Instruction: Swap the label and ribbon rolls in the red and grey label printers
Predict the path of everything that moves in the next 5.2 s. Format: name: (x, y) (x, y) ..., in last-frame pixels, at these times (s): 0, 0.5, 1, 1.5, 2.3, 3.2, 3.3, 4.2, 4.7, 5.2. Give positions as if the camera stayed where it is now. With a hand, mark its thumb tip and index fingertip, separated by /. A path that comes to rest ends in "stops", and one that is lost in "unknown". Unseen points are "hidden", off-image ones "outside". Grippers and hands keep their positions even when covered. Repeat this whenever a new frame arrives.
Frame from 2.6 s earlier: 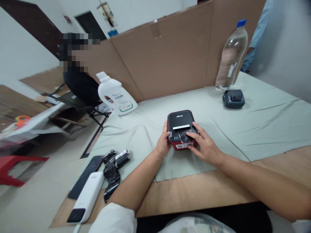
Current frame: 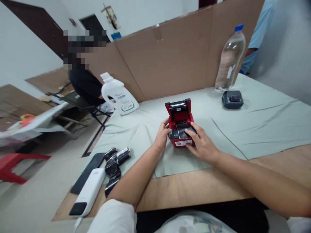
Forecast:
black ribbon roll: hidden (182, 123) (184, 123) (129, 143) (132, 155) (181, 125) (181, 125) hidden hidden hidden
left hand: (170, 130)/(169, 118) (182, 126)/(184, 121) (182, 126)/(183, 120) (128, 143)/(129, 139) (129, 161)/(139, 147) (182, 128)/(185, 122) (183, 127)/(186, 124) (171, 133)/(176, 124) (173, 138)/(175, 126) (173, 137)/(175, 127)
right hand: (189, 143)/(185, 130) (189, 143)/(186, 128) (189, 143)/(188, 126) (187, 143)/(187, 126) (187, 142)/(187, 127) (187, 145)/(185, 130) (187, 145)/(184, 131) (188, 144)/(181, 139) (189, 138)/(184, 138) (188, 141)/(186, 134)

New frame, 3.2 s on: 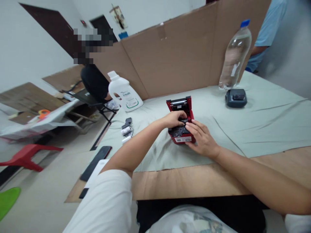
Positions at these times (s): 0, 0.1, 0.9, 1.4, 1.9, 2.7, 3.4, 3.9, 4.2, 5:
red and black label printer: (181, 125) (181, 125) (182, 124) (181, 123) (181, 123) (181, 124) (182, 123) (145, 106) (143, 106) (139, 108)
left hand: (183, 124)/(186, 119) (184, 123)/(187, 121) (172, 128)/(176, 120) (173, 133)/(176, 122) (173, 132)/(175, 123) (173, 131)/(175, 125) (173, 124)/(177, 117) (137, 103)/(140, 104) unknown
right hand: (186, 141)/(185, 126) (187, 141)/(184, 127) (188, 140)/(181, 135) (188, 134)/(184, 134) (188, 136)/(186, 130) (187, 137)/(188, 120) unknown

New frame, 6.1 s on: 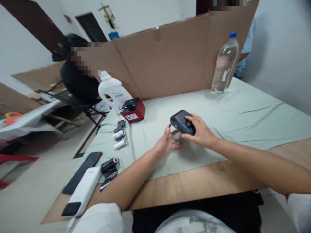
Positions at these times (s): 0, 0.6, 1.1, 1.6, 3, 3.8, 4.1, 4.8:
grey label printer: (183, 123) (182, 139) (184, 140) (186, 142) stops
black ribbon roll: hidden hidden hidden hidden (184, 139) (159, 146) (124, 159) (126, 157)
left hand: (169, 128)/(174, 125) (180, 143)/(173, 125) (176, 138)/(174, 128) (177, 140)/(176, 129) (184, 141)/(182, 139) (158, 146)/(159, 142) (126, 151)/(124, 148) (124, 135)/(117, 133)
right hand: (183, 136)/(185, 118) (183, 145)/(189, 127) (187, 141)/(187, 128) (191, 132)/(191, 130) (190, 133)/(189, 134) stops

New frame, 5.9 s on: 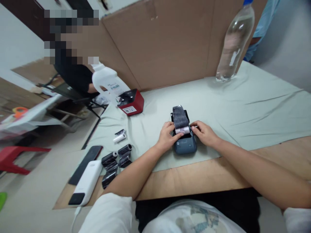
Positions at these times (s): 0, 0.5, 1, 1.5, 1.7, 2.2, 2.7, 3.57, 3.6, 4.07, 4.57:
grey label printer: (184, 138) (184, 138) (184, 138) (184, 138) (184, 139) (185, 140) (184, 143) (183, 129) (185, 127) (236, 86) (238, 88)
left hand: (184, 133)/(182, 128) (171, 134)/(179, 137) (177, 142)/(183, 144) (167, 124)/(168, 113) (164, 124)/(168, 115) (181, 134)/(180, 123) (184, 143)/(182, 123) (173, 126)/(170, 123) (173, 125)/(170, 123) (181, 132)/(178, 133) (185, 142)/(186, 138)
right hand: (192, 127)/(190, 127) (192, 127)/(190, 127) (189, 131)/(190, 127) (187, 133)/(189, 127) (187, 132)/(190, 127) (189, 130)/(189, 126) (186, 140)/(185, 127) (185, 142)/(187, 122) (186, 139)/(189, 120) (229, 93)/(243, 82) (191, 119)/(193, 111)

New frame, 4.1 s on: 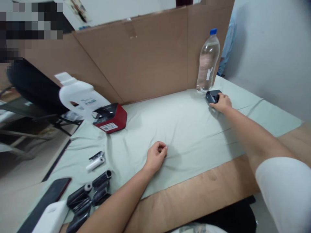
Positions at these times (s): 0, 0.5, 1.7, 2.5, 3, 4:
red and black label printer: (111, 118) (111, 118) hidden (161, 133) (159, 140) (162, 141)
left hand: (168, 147)/(166, 149) (173, 158)/(174, 153) unknown
right hand: (209, 104)/(219, 94) (177, 132)/(179, 122) (171, 146)/(169, 136) (173, 147)/(177, 140) (175, 153)/(175, 137) (168, 167)/(160, 151)

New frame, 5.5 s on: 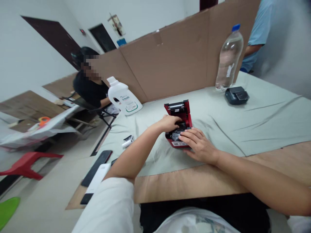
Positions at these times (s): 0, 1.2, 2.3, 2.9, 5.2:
red and black label printer: (179, 127) (178, 128) (179, 129) (179, 127) (167, 125)
black ribbon roll: (180, 126) (114, 140) hidden (115, 143) (115, 143)
black ribbon roll with long tail: (118, 161) (118, 161) (153, 154) (181, 124) hidden
left hand: (179, 126)/(182, 122) (112, 144)/(115, 139) (150, 158)/(160, 149) (182, 127)/(184, 123) (152, 122)/(159, 122)
right hand: (185, 149)/(178, 138) (186, 145)/(182, 130) (185, 144)/(182, 131) (187, 142)/(182, 135) (186, 150)/(184, 129)

